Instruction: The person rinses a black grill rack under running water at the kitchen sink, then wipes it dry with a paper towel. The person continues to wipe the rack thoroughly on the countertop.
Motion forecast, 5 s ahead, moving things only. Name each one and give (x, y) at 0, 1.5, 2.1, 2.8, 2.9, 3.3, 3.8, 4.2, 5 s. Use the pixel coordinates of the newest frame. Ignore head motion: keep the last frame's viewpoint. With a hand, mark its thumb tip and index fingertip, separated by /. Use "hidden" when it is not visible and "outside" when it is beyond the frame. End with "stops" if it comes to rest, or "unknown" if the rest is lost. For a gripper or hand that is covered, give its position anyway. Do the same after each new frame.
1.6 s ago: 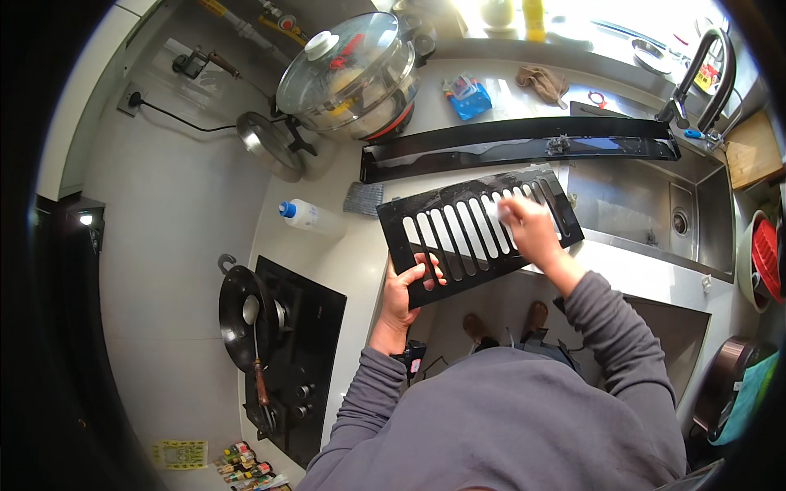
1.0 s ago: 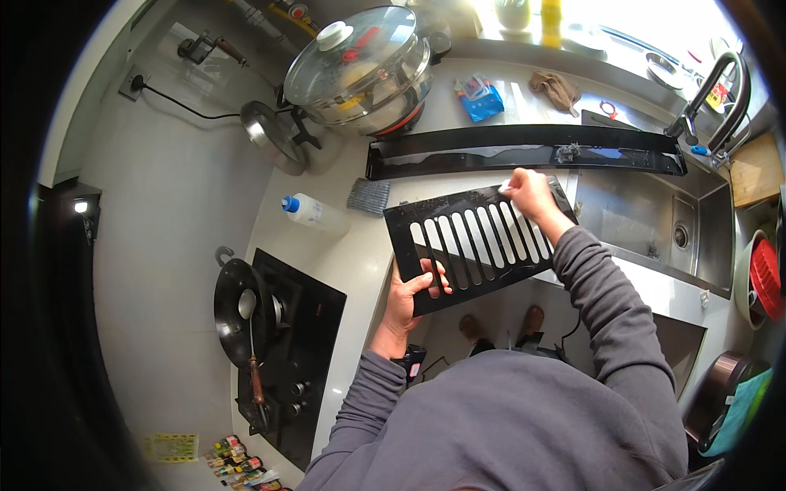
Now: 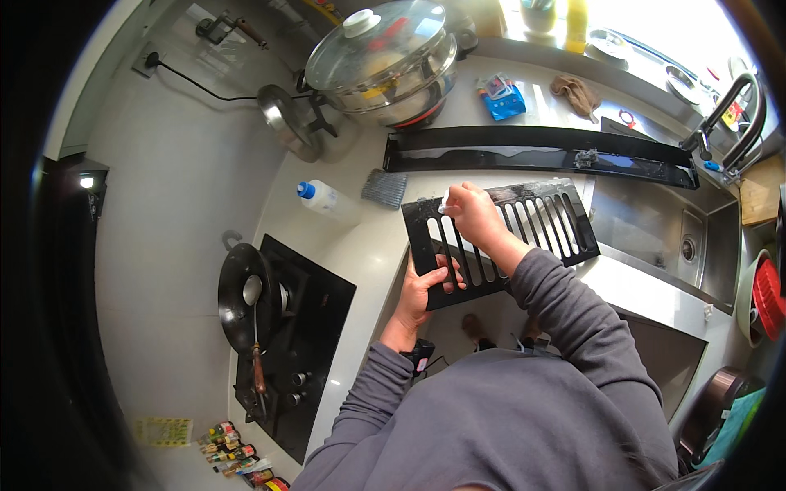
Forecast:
white paper towel: (445, 203) (472, 272) (457, 273) (467, 256) (466, 257) (465, 256) (437, 254) (443, 262) (444, 255)
left hand: (446, 270)/(441, 247) (422, 244)/(448, 250) (428, 240)/(447, 222) (428, 240)/(443, 219) (428, 240)/(444, 220) (428, 241)/(445, 223) (420, 243)/(450, 232) stops
right hand: (452, 207)/(460, 201) (475, 271)/(477, 271) (464, 261)/(466, 259) (475, 250)/(469, 244) (478, 256)/(467, 245) (476, 256)/(467, 241) (451, 258)/(448, 258) (453, 258)/(451, 260) (453, 256)/(454, 256)

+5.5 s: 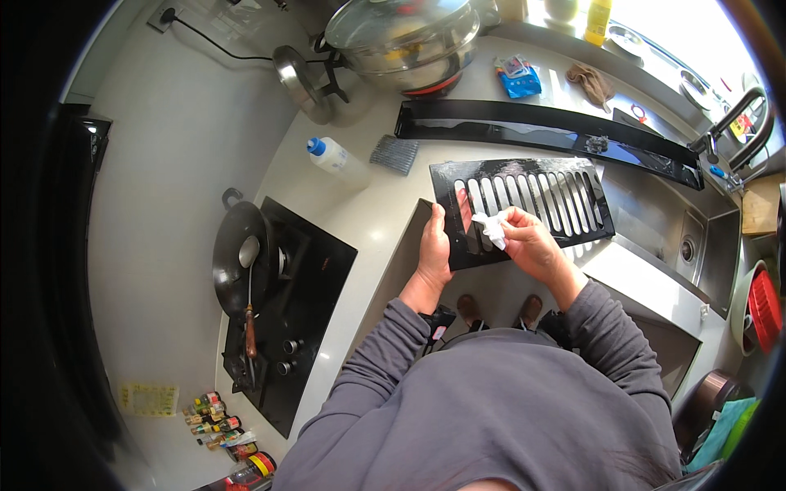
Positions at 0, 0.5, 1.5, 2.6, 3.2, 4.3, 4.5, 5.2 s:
black slotted grill rack: (524, 207) (526, 209) (525, 211) (529, 214) (525, 217) (529, 221) (528, 222) (536, 221)
white paper towel: (491, 228) (509, 226) (487, 246) (484, 259) (537, 249) (559, 230) (548, 227) (560, 243)
left hand: (435, 201)/(461, 190) (435, 203)/(460, 189) (460, 214)/(459, 195) (443, 207)/(470, 201) (445, 211)/(466, 204) (466, 231)/(465, 231) (464, 234)/(465, 236) (470, 220)/(462, 224)
right hand: (501, 224)/(499, 220) (516, 223)/(516, 221) (492, 235)/(491, 231) (488, 276)/(476, 266) (543, 271)/(529, 252) (549, 254)/(556, 230) (529, 267)/(534, 240) (555, 265)/(554, 251)

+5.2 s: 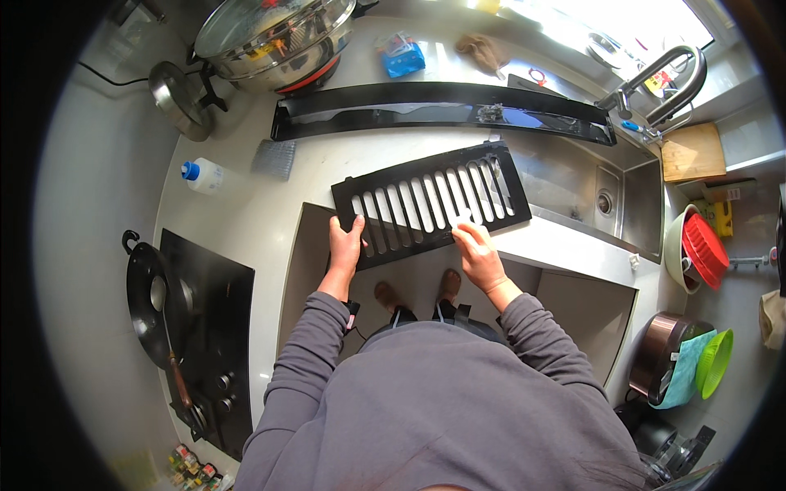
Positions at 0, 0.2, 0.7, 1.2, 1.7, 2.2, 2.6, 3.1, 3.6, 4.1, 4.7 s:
white paper towel: (461, 222) (457, 224) (519, 214) (510, 255) (513, 249) (515, 239) (550, 251) (524, 234) (522, 221) (515, 217) (513, 213)
left hand: (361, 215)/(354, 219) (360, 208)/(341, 210) (362, 215)/(332, 206) (361, 216)/(331, 196) (404, 205)/(389, 175) (437, 214)/(433, 181) stops
right hand: (459, 245)/(456, 231) (457, 242)/(455, 232) (520, 216)/(522, 214) (512, 256)/(516, 254) (514, 253)/(516, 250) (525, 236)/(525, 235) (559, 240)/(562, 241) (537, 234)/(538, 231) (520, 227)/(526, 229) (517, 220)/(521, 219) (509, 213)/(520, 213)

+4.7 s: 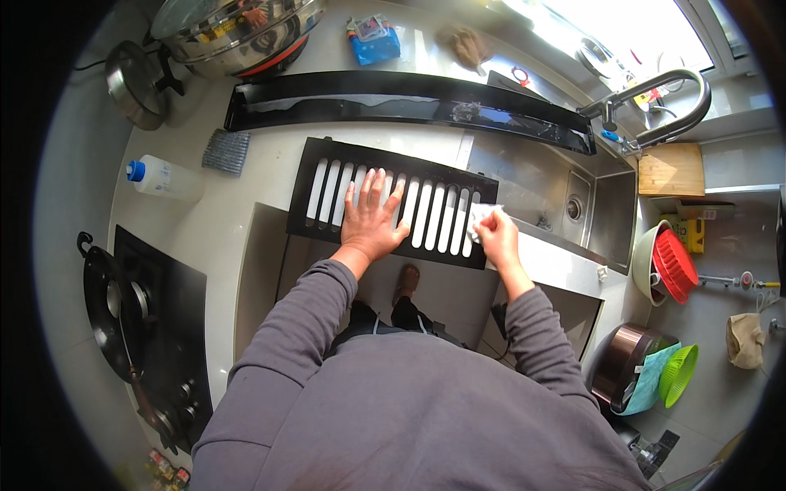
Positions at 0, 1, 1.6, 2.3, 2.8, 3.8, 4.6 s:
white paper towel: (480, 218) (487, 186) (474, 183) (470, 193) (465, 191) (483, 191) (483, 192)
right hand: (476, 218)/(488, 219) (485, 179)/(495, 181) (472, 179)/(488, 175) (471, 186)/(487, 191) (473, 186)/(483, 189) (486, 186)/(495, 190) (487, 210)/(492, 201)

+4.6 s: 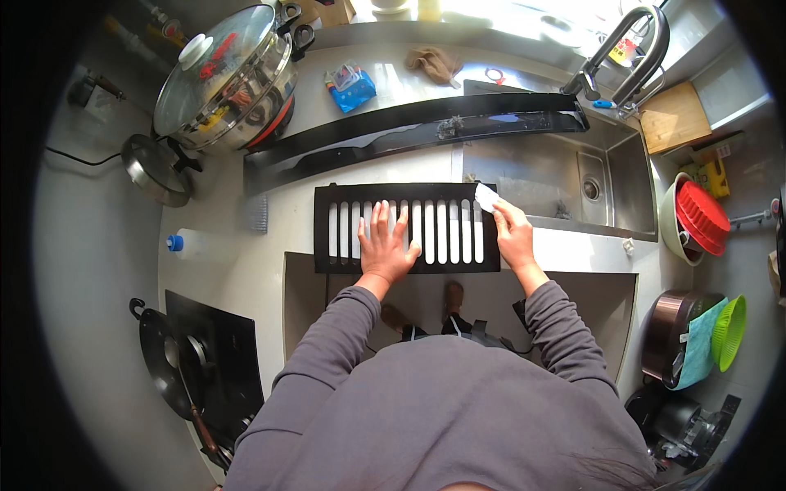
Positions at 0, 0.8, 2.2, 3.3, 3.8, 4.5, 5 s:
white paper towel: (486, 198) (491, 200) (470, 180) (460, 188) (457, 186) (460, 195) (440, 189)
right hand: (494, 214)/(497, 204) (510, 216)/(507, 210) (474, 183)/(487, 180) (456, 193)/(474, 180) (458, 188)/(474, 164) (462, 192)/(464, 186) (451, 184)/(449, 181)

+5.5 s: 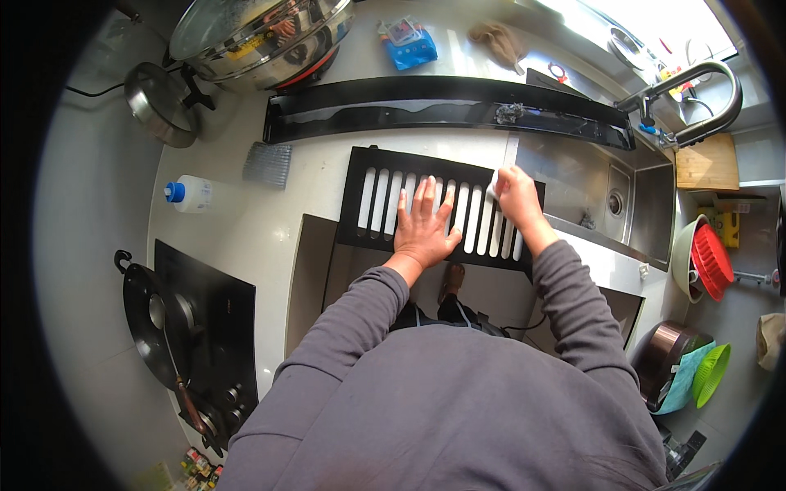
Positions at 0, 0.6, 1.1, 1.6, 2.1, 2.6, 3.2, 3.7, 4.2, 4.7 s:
white paper towel: (495, 185) (488, 235) (496, 182) (478, 218) (479, 209) (474, 237) (470, 187) (466, 190) (485, 240) (512, 217)
right hand: (502, 186)/(501, 185) (493, 233)/(494, 233) (504, 183)/(505, 178) (484, 211)/(483, 209) (481, 206)/(484, 203) (476, 232)/(478, 230) (471, 188)/(478, 187) (465, 192)/(474, 193) (486, 241)/(494, 239) (519, 221)/(518, 222)

